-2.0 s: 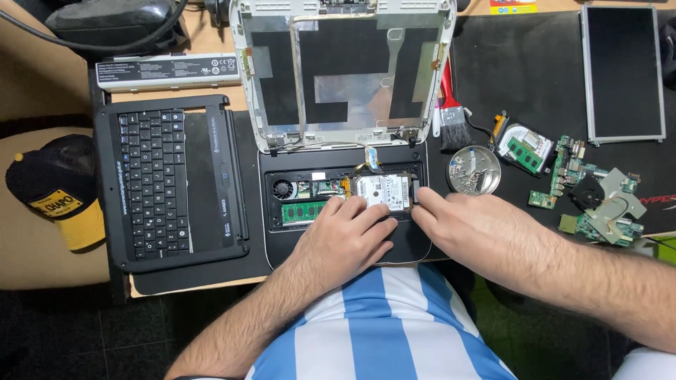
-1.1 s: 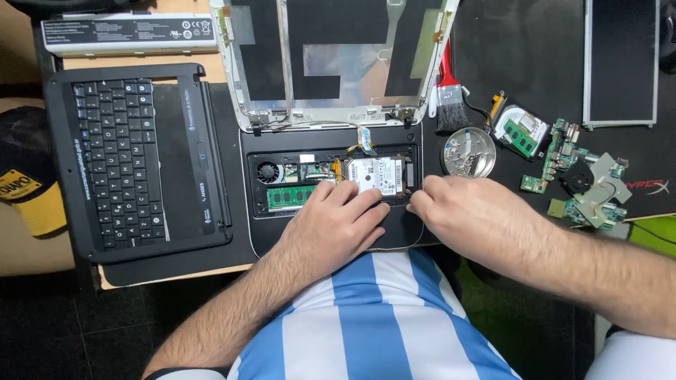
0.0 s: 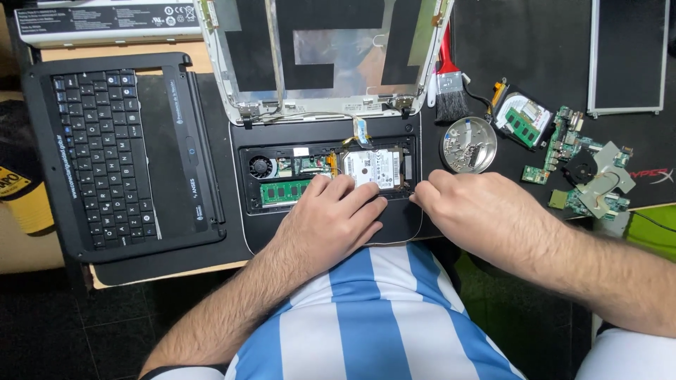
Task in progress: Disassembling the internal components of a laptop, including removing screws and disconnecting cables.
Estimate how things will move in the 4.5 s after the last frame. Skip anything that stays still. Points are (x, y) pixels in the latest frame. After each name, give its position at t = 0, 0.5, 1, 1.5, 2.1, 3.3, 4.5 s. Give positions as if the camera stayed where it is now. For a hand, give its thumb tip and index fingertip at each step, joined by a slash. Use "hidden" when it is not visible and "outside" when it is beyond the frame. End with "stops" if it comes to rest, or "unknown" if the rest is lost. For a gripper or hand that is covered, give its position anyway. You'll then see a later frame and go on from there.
orange-red screwdriver: hidden hidden hidden (432, 201) (435, 222) (541, 164) (522, 167)
left hand: (379, 219)/(380, 203) (380, 219)/(380, 202) (380, 218)/(381, 202) (364, 240)/(355, 235) (335, 188)/(322, 162) (332, 191)/(313, 165) (330, 185)/(313, 164)
right hand: (445, 201)/(442, 205) (435, 196)/(440, 203) (449, 201)/(437, 206) (441, 210)/(457, 211) (421, 221)/(422, 222) (526, 153)/(540, 156) (504, 155)/(516, 158)

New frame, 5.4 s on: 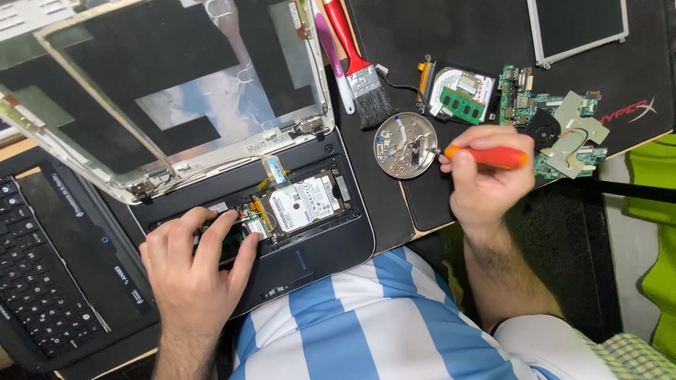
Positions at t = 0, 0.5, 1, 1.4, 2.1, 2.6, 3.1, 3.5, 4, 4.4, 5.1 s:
orange-red screwdriver: (482, 156) (465, 150) (295, 204) (275, 212) (279, 218) (250, 207) (243, 208) stops
left hand: (252, 228)/(231, 215) (251, 230)/(230, 214) (244, 243)/(225, 228) (235, 237)/(231, 232) (238, 237)/(233, 234) (240, 244)/(211, 229) (248, 249)/(221, 225) stops
right hand: (464, 145)/(478, 144) (448, 140)/(461, 140) (279, 213)/(301, 183) (263, 227)/(269, 193) (266, 232)/(269, 202) (244, 211)/(231, 181) (245, 209)/(218, 183) (241, 210)/(210, 193) (239, 209)/(217, 183) (236, 207)/(214, 181) (241, 209)/(221, 184)

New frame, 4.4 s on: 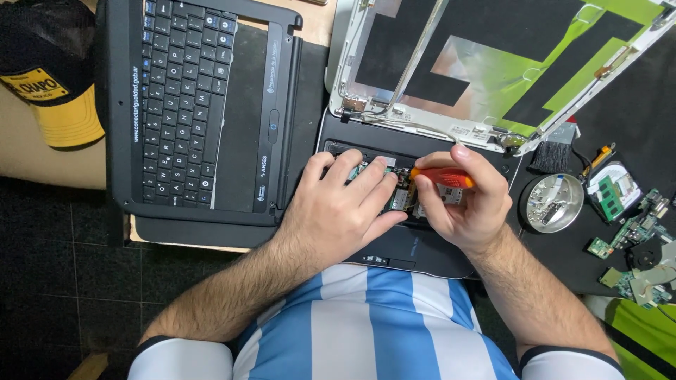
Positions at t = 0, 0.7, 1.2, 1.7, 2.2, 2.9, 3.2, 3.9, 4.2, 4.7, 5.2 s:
right hand: (418, 173)/(454, 145) (423, 177)/(461, 151) (416, 177)/(449, 150) (416, 176)/(452, 149) (414, 178)/(446, 152) (419, 178)/(452, 151) (420, 177)/(454, 151) (421, 178)/(457, 148) (419, 177)/(456, 148) (417, 179)/(454, 153) (417, 181)/(449, 159)

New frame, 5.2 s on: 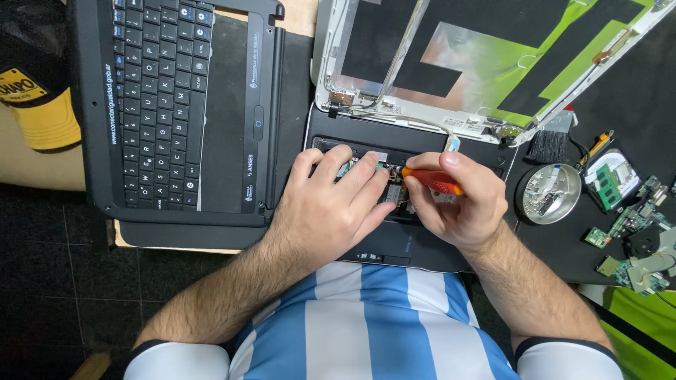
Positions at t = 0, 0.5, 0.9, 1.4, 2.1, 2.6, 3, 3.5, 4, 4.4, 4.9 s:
orange-red screwdriver: (430, 178) (427, 179) (427, 181) (428, 182) (423, 176) (406, 168) hidden hidden hidden hidden hidden
left hand: (389, 203)/(382, 175) (389, 203)/(382, 175) (388, 204)/(382, 176) (388, 204)/(382, 176) (388, 205)/(382, 175) (389, 196)/(382, 172) (378, 195)/(374, 175) stops
right hand: (410, 175)/(442, 153) (406, 175)/(437, 156) (407, 178)/(438, 161) (410, 180)/(442, 162) (404, 173)/(434, 151) (441, 176)/(422, 160) (415, 162)/(431, 180) (405, 168)/(413, 185) (408, 167)/(415, 188) (408, 171)/(413, 183) (410, 176)/(408, 175)

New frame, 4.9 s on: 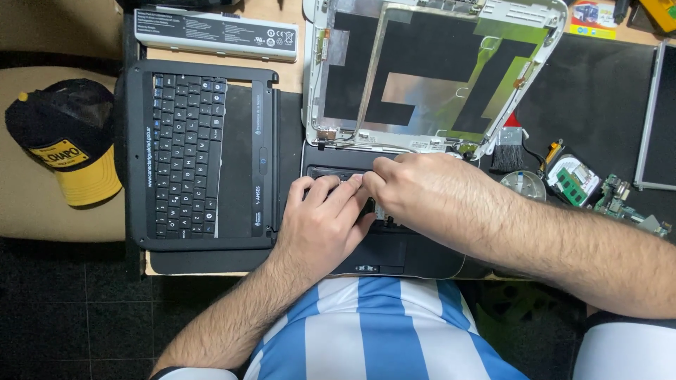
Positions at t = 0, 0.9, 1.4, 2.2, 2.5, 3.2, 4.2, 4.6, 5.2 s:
orange-red screwdriver: hidden hidden (463, 282) (576, 221) (570, 218) (524, 191) (360, 142) (369, 143) (352, 160)
left hand: (367, 211)/(363, 190) (370, 211)/(364, 192) (383, 216)/(379, 186) (377, 218)/(374, 189) (378, 217)/(374, 189) (337, 194)/(325, 192) (342, 197)/(319, 168) (344, 202)/(317, 168) (343, 202)/(314, 170)
right hand: (393, 192)/(390, 191) (404, 186)/(394, 184) (445, 288)/(453, 276) (565, 206)/(570, 210) (558, 203)/(564, 206) (516, 191)/(527, 175) (355, 142)/(365, 121) (359, 145)/(370, 123) (344, 166)/(349, 144)

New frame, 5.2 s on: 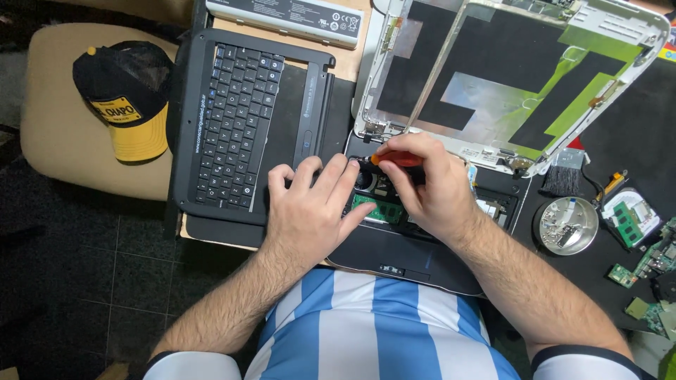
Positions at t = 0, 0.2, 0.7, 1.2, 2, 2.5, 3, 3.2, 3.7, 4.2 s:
orange-red screwdriver: (393, 159) (387, 164) hidden hidden hidden hidden (524, 276) (521, 282) (521, 281) (514, 277)
left hand: (375, 200)/(351, 164) (370, 205)/(356, 167) (378, 220)/(347, 174) (373, 211)/(342, 178) (372, 206)/(347, 172) (329, 188)/(340, 182) (336, 213)/(339, 214) (358, 225)/(349, 217) (364, 235)/(347, 217) (369, 245)/(341, 217)
right hand: (384, 163)/(393, 143) (381, 163)/(378, 149) (372, 156)/(386, 166) (381, 167)/(402, 167) (386, 178)/(366, 156) (372, 166)/(373, 170) (513, 273)/(533, 282) (514, 278)/(530, 285) (510, 272)/(521, 286) (503, 270)/(515, 284)

